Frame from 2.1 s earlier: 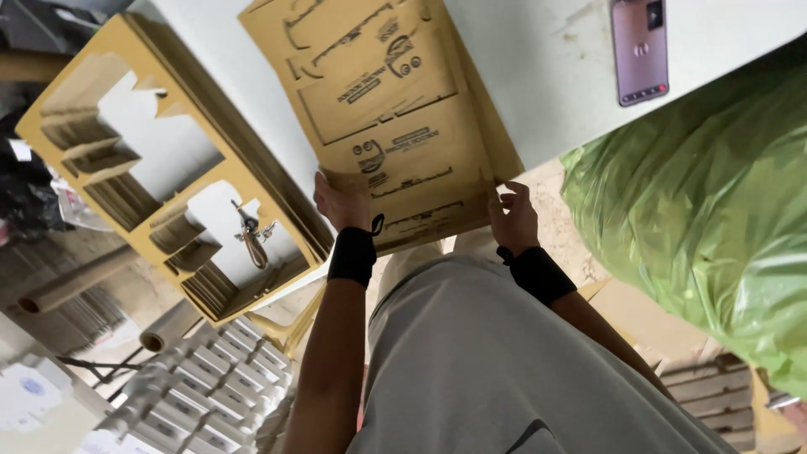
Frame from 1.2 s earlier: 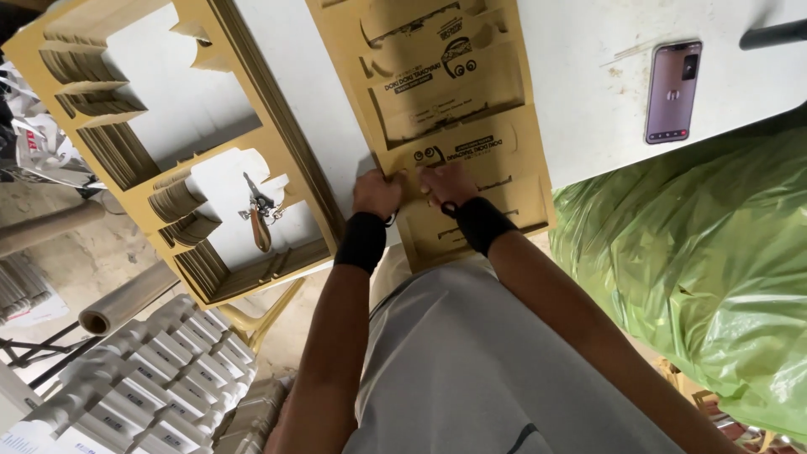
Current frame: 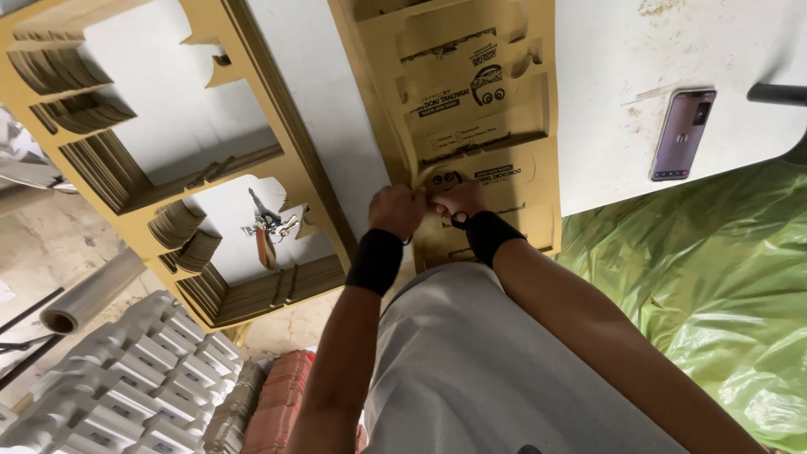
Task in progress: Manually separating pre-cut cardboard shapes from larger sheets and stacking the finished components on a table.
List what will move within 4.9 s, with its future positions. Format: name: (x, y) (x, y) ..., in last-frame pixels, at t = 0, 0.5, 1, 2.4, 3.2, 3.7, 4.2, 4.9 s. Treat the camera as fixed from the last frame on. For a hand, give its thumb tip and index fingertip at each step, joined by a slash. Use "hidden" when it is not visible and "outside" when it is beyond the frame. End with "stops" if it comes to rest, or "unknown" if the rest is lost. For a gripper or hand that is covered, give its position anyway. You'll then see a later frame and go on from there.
die-cut cardboard sheet frames: (477, 151) (469, 149) (476, 157) (480, 141) (485, 124) (482, 147) (480, 150) (476, 155)
left hand: (419, 187)/(410, 209) (413, 216)/(400, 200) (415, 210)/(403, 212) (428, 235)/(423, 238) (433, 219)/(428, 219) (423, 229)/(415, 233) (431, 211)/(416, 217) (437, 216)/(410, 209)
right hand: (432, 212)/(451, 210) (435, 198)/(442, 205) (424, 218)/(446, 238) (431, 219)/(438, 217) (426, 208)/(438, 216) (428, 209)/(433, 223) (447, 237)/(459, 241) (433, 198)/(445, 223)

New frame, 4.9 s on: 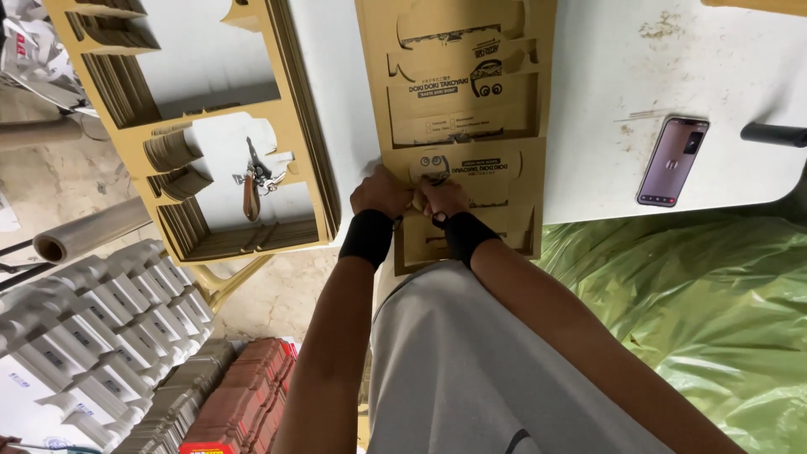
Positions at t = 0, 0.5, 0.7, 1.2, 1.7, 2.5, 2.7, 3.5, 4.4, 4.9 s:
die-cut cardboard sheet frames: (462, 144) (473, 144) (489, 143) (447, 139) (471, 149) (458, 157) (461, 153) (463, 144) (458, 145) (455, 154)
bunch of printed cardboard box blanks: (469, 195) (472, 198) (479, 199) (453, 194) (477, 203) (460, 215) (462, 213) (455, 202) (463, 206) (459, 210)
left hand: (412, 192)/(389, 183) (409, 185)/(411, 183) (435, 192)/(447, 196) (400, 192)/(377, 185) (420, 201)/(394, 182) (512, 180)/(444, 141) (514, 176)/(444, 137) (507, 176)/(441, 132) (514, 224)/(477, 156) (512, 229)/(483, 158)
right hand: (417, 183)/(424, 209) (432, 203)/(433, 203) (422, 212)/(427, 210) (445, 189)/(445, 203) (541, 167)/(551, 165) (520, 176)/(530, 193) (514, 179)/(529, 193) (503, 160)/(525, 186) (516, 211)/(524, 197) (516, 215)/(517, 210)

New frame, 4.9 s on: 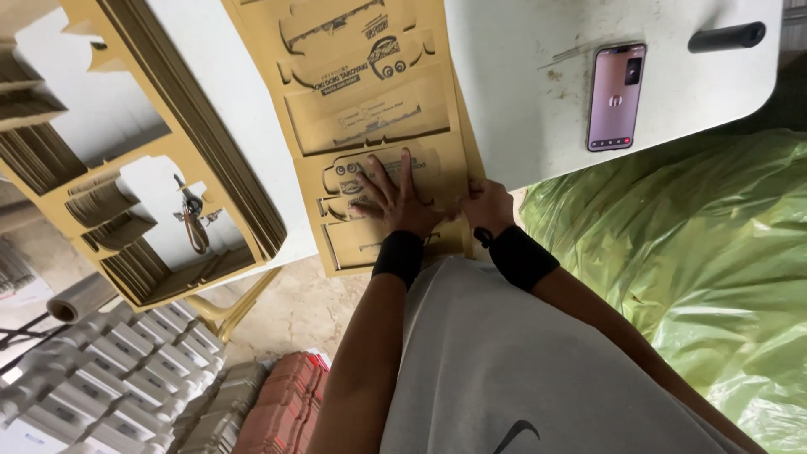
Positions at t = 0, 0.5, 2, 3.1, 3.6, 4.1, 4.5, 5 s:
die-cut cardboard sheet frames: (378, 149) (380, 141) (367, 141) (365, 140) (374, 124) (382, 109) (388, 125) (349, 120)
bunch of printed cardboard box blanks: (391, 206) (392, 198) (383, 198) (377, 198) (381, 189) (384, 181) (386, 192) (375, 187)
left hand: (453, 213)/(401, 148) (445, 213)/(400, 148) (447, 176)/(358, 151) (440, 179)/(357, 150) unknown
right hand: (460, 197)/(465, 190) (459, 187)/(446, 204) (446, 192)/(452, 192) (442, 194)/(454, 194) unknown

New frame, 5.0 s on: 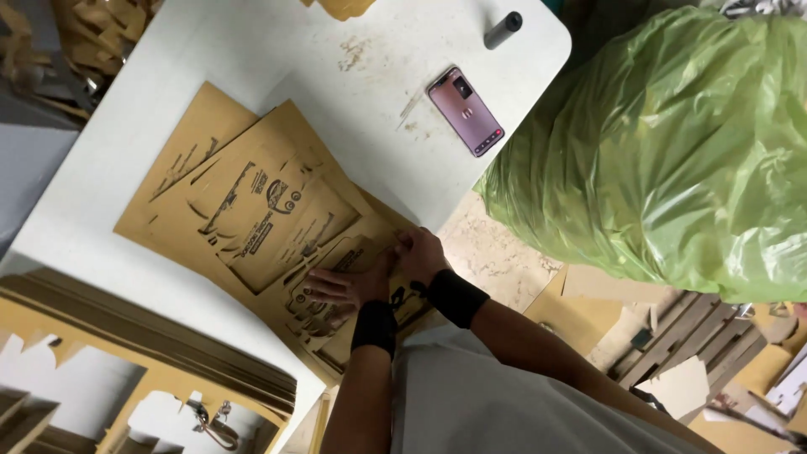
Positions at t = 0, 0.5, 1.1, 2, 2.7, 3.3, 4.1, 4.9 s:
left hand: (387, 245)/(312, 270) (378, 247)/(310, 267) (384, 242)/(310, 267) (381, 244)/(307, 268) (378, 243)/(309, 270) (379, 252)/(312, 271) (379, 261)/(311, 271) (289, 300)/(269, 289)
right hand: (396, 247)/(402, 242) (392, 246)/(399, 238) (400, 253)/(403, 229) (395, 246)/(401, 238) (389, 254)/(397, 246) (387, 245)/(395, 245) (387, 226)/(394, 242) (367, 260)/(368, 267)

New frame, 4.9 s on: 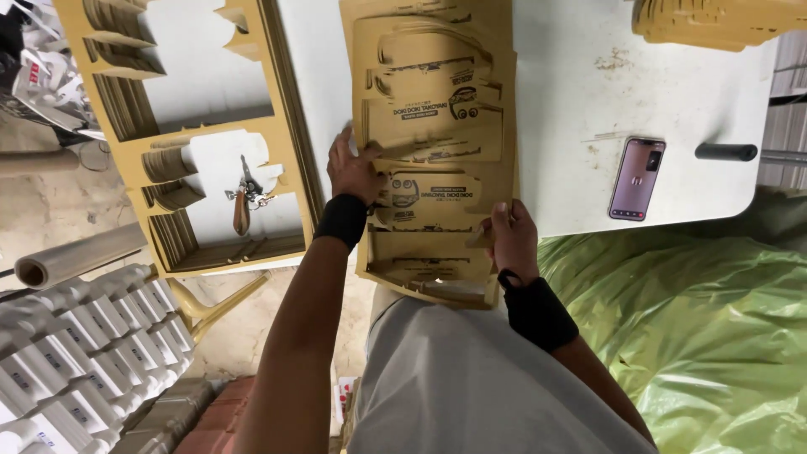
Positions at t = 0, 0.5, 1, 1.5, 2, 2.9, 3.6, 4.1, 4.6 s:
die-cut cardboard sheet frames: (435, 166) (438, 162) (511, 185) (429, 240) (128, 208) outside (216, 130) (215, 127) (200, 128)
left hand: (385, 177)/(380, 156) (385, 168)/(374, 146) (463, 207)/(475, 171) (375, 296)/(365, 260) outside outside (169, 160)/(159, 141) (163, 155)/(161, 136) (106, 177)/(50, 138)
right hand: (502, 203)/(490, 208) (530, 199)/(517, 203) (623, 196)/(621, 173) (503, 233)/(521, 182) (338, 187)/(340, 162) (143, 154)/(119, 99) (292, 137)/(295, 113) (282, 136)/(290, 110) (411, 226)/(420, 212)

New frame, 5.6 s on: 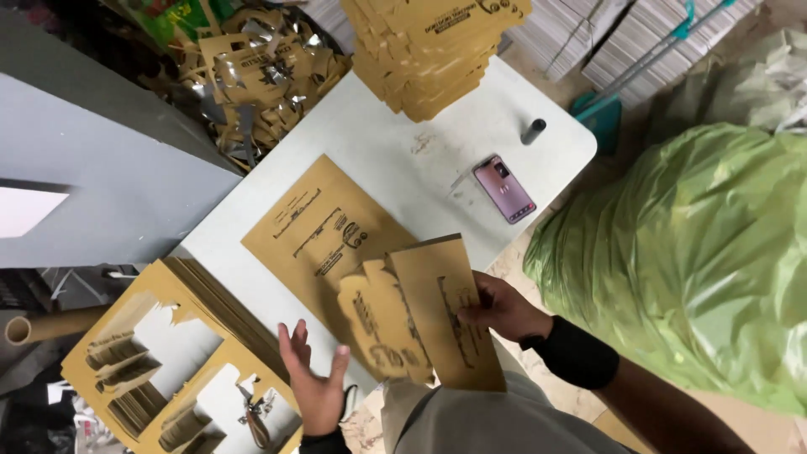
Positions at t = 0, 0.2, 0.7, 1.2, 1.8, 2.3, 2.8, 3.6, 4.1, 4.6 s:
bunch of printed cardboard box blanks: (422, 315) (432, 322) (423, 328) (463, 337) outside outside outside hidden hidden hidden
printed rectangular cardboard sheets: (334, 252) (334, 252) (334, 252) (334, 252) (334, 252) (334, 252) (334, 252) (357, 267) (355, 275) (352, 273)
left hand: (343, 348)/(281, 326) (375, 344)/(380, 314) (387, 388)/(395, 364) (452, 379)/(469, 424) (468, 248)/(473, 238) (437, 335)/(443, 335) (404, 372)/(395, 378) (404, 347)/(405, 352) (397, 357)/(401, 366) (395, 358)/(399, 368)
right hand: (460, 315)/(442, 285) (473, 302)/(449, 270) (497, 306)/(479, 285) (511, 345)/(491, 318) outside outside unknown

